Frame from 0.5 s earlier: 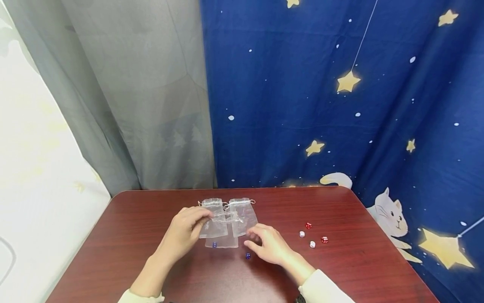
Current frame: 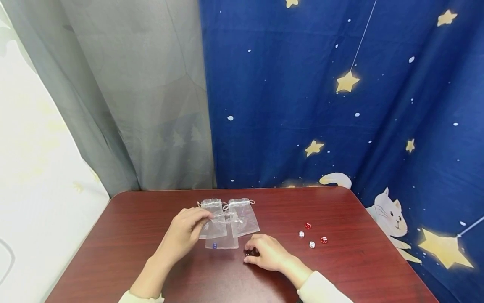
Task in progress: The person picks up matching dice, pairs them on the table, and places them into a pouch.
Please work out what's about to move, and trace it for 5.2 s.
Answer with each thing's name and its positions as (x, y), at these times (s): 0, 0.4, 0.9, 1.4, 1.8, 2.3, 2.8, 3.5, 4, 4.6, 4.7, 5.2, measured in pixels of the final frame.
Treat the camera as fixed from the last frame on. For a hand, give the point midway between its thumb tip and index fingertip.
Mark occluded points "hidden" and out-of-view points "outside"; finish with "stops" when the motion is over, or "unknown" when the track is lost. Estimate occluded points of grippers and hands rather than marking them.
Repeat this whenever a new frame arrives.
sheer drawstring pouch: (222, 232) (223, 233) (222, 233) (221, 233) (221, 232) (227, 233) (222, 235) (222, 234) (219, 230) (218, 232) (215, 229) (191, 231)
blue die: (247, 255) (247, 255) (247, 249) (250, 225) (253, 210) (241, 210) (224, 248) (223, 249) (224, 241) (225, 244) (222, 240) (199, 242)
blue die: (215, 246) (214, 246) (214, 247) (214, 247) (214, 245) (219, 247) (218, 248) (219, 248) (220, 242) (221, 245) (218, 240) (195, 244)
left hand: (205, 219) (205, 220) (206, 221) (205, 220) (206, 220) (211, 220) (212, 220) (209, 219) (201, 215) (182, 214) (179, 215) (153, 214)
right hand: (240, 257) (242, 258) (242, 252) (245, 229) (248, 215) (235, 213) (231, 215) (234, 228) (242, 215) (249, 211) (248, 211) (224, 212)

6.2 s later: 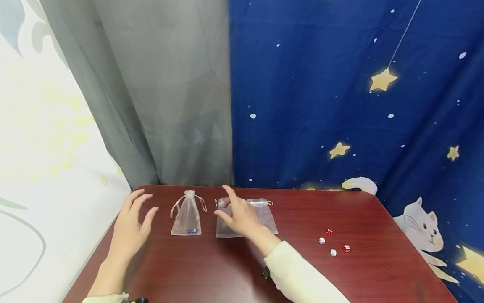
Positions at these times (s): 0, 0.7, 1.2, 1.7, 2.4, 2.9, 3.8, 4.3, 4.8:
left hand: (149, 204) (192, 219) (213, 230) (222, 241) (221, 246) unknown
right hand: (214, 201) (245, 214) (265, 218) (282, 221) (300, 224) (320, 221) (325, 232) stops

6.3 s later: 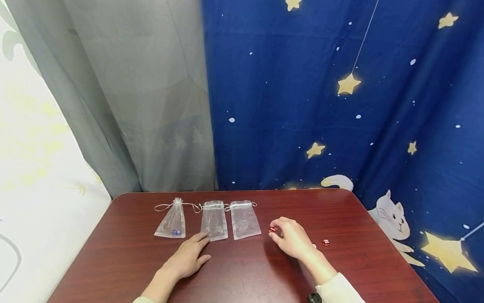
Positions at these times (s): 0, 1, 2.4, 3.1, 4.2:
red die: (272, 229) (242, 246) (234, 263) stops
right hand: (267, 233) (236, 250) (234, 259) (257, 247) (303, 234)

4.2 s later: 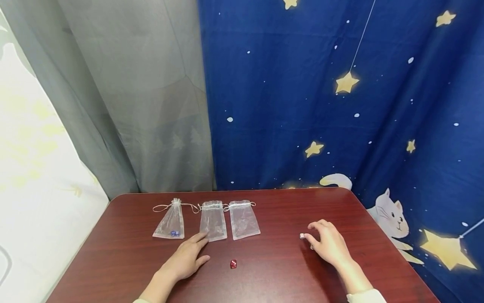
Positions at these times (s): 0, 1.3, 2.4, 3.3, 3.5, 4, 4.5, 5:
red die: hidden (326, 241) (307, 235) (277, 247) (271, 250) (258, 255) (253, 256) (253, 256)
right hand: (303, 233) (320, 246) (300, 239) (270, 251) (264, 253) (252, 259) (247, 260) (247, 259)

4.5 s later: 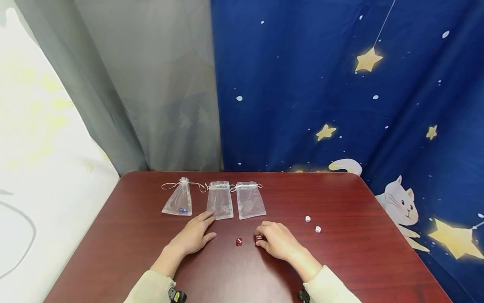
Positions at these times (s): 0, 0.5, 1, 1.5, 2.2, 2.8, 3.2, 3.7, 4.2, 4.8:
right hand: (252, 241) (252, 240) (253, 242) (252, 241) (250, 238) (251, 237) (252, 235) (251, 231) (251, 221) (250, 212)

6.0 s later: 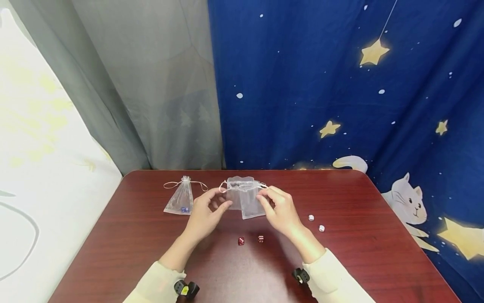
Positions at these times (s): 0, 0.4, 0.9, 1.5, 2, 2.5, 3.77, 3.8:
red die: (241, 242) (241, 242) (241, 242) (241, 242) (241, 242) (240, 241) (234, 196) (234, 196)
sheer drawstring pouch: (240, 194) (240, 198) (239, 208) (230, 203) (229, 204) (230, 207) (232, 213) (232, 213)
left hand: (226, 199) (223, 190) (225, 198) (214, 194) (215, 197) (215, 199) (220, 203) (220, 203)
right hand: (253, 197) (251, 200) (248, 204) (242, 221) (236, 244) (235, 244) (230, 199) (230, 199)

